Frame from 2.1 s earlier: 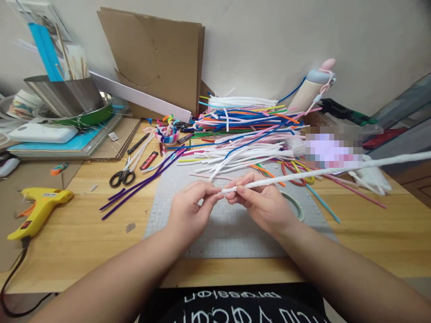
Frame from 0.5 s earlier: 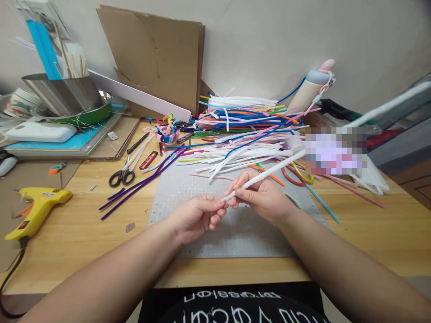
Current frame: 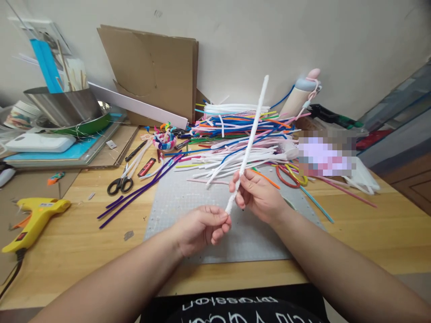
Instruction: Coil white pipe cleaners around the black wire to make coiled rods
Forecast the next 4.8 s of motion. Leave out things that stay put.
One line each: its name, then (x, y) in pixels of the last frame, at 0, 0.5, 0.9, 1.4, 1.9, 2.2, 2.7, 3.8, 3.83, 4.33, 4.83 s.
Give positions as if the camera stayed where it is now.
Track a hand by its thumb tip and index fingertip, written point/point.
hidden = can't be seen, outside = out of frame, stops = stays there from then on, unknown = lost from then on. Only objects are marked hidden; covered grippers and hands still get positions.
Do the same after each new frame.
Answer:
white coiled rod: (248, 151) (238, 162) (168, 138) (135, 133) (151, 161) (179, 170) (206, 174) (242, 188) (242, 189) (233, 193) (219, 185)
left hand: (230, 216)/(230, 223) (223, 193)/(227, 189) (210, 185)/(210, 192) (190, 172)/(191, 176) (216, 192)/(213, 190) (177, 164)/(180, 164) (152, 161)/(147, 156) (175, 177)/(176, 174) (175, 177)/(175, 174) (178, 181)/(174, 176) (161, 171)/(152, 163)
right hand: (240, 177)/(235, 180) (236, 186)/(232, 193) (217, 208)/(213, 218) (213, 213)/(220, 220) (218, 203)/(213, 202) (245, 191)/(245, 197) (252, 187)/(247, 185) (236, 191)/(234, 191) (236, 192)/(233, 191) (236, 197)/(229, 195) (248, 186)/(248, 190)

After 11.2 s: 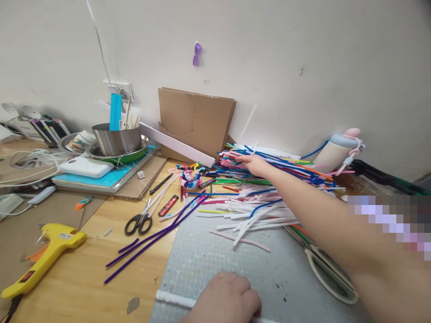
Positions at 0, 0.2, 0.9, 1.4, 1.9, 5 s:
white coiled rod: (192, 303) (191, 304) (192, 304) (193, 306) (194, 307) (249, 279)
left hand: outside/(254, 313) outside/(253, 312) outside/(254, 313) (258, 319)/(253, 313) (257, 320)/(252, 312) (200, 225)/(206, 244)
right hand: (241, 166)/(231, 162) (237, 164)/(232, 161) (209, 169)/(210, 168) (208, 169)/(209, 167) (209, 173)/(211, 168) unknown

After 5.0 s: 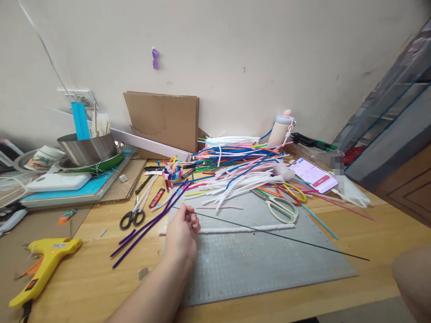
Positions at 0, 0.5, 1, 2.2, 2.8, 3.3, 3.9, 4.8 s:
thin black wire: (263, 231) (273, 239) (264, 217) (103, 254) (144, 260) (151, 263) (156, 260) (148, 263)
white pipe cleaner: hidden hidden hidden (246, 181) (269, 176) (270, 209) (263, 207) (265, 206)
left hand: (184, 200)/(191, 211) (188, 199)/(194, 211) (205, 206)/(210, 212) (168, 157)/(178, 158) (220, 216)/(221, 220) (218, 219)/(221, 219) (218, 226)/(223, 222) (221, 229)/(226, 227)

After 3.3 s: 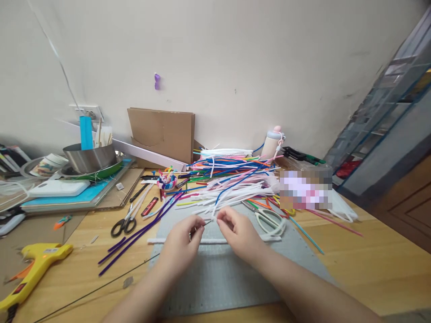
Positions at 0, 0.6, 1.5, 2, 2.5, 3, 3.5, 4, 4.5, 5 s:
left hand: (203, 228)/(206, 229) (202, 235)/(208, 232) (205, 238)/(210, 236) (204, 240)/(209, 234) (204, 237)/(210, 237) (206, 241)/(211, 239) (206, 242)/(211, 242) (205, 243)/(209, 248) stops
right hand: (219, 220)/(217, 223) (218, 224)/(209, 222) (218, 233)/(208, 235) (219, 233)/(210, 235) (221, 233)/(212, 235) (217, 237)/(215, 243) (217, 238)/(214, 244) (217, 242)/(215, 247) stops

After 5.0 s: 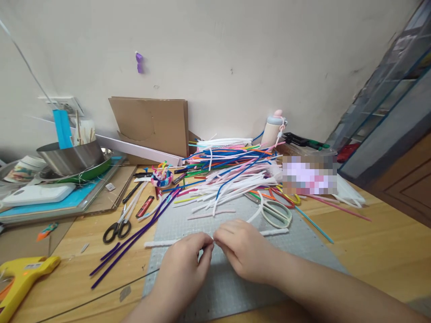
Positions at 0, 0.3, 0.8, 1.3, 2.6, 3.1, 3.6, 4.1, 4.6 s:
right hand: (222, 244)/(221, 250) (221, 245)/(220, 249) (221, 244)/(220, 248) (221, 245)/(219, 249) (223, 236)/(218, 240) (220, 240)/(217, 243) (219, 242)/(216, 243) stops

